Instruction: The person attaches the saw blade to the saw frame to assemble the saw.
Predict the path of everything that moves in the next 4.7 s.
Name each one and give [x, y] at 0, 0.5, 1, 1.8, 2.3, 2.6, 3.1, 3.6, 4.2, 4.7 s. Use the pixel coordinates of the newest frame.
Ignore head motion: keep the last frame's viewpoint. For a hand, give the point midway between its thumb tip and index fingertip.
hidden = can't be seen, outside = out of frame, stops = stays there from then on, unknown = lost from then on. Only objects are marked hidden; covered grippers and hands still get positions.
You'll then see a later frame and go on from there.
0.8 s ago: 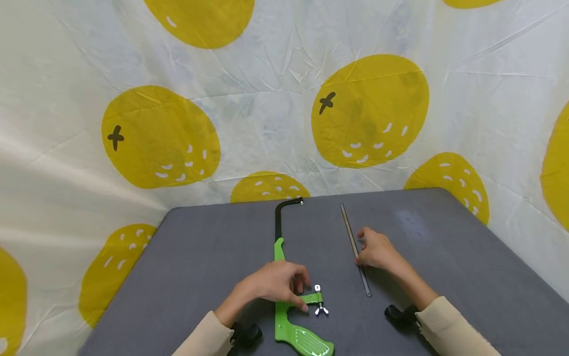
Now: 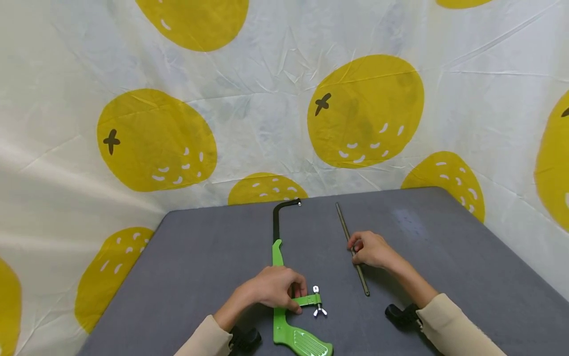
thin metal saw blade: [352, 249] [350, 250] [348, 248] [341, 241] [335, 245] [332, 246] [331, 248] [331, 250] [331, 252] [330, 255]
right hand: [358, 258] [355, 259] [353, 255] [347, 248] [343, 254] [342, 257] [341, 260] [342, 262] [341, 264] [340, 267]

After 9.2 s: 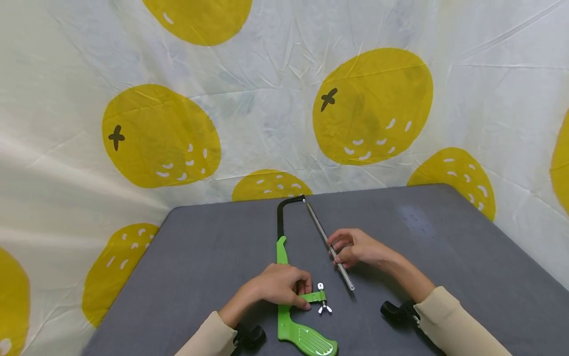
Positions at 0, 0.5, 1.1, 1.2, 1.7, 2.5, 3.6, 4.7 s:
thin metal saw blade: [329, 244] [323, 241] [320, 239] [320, 239] [315, 240] [312, 242] stops
right hand: [338, 252] [331, 246] [328, 244] [328, 245] [324, 251] [320, 260] [332, 277] [337, 313]

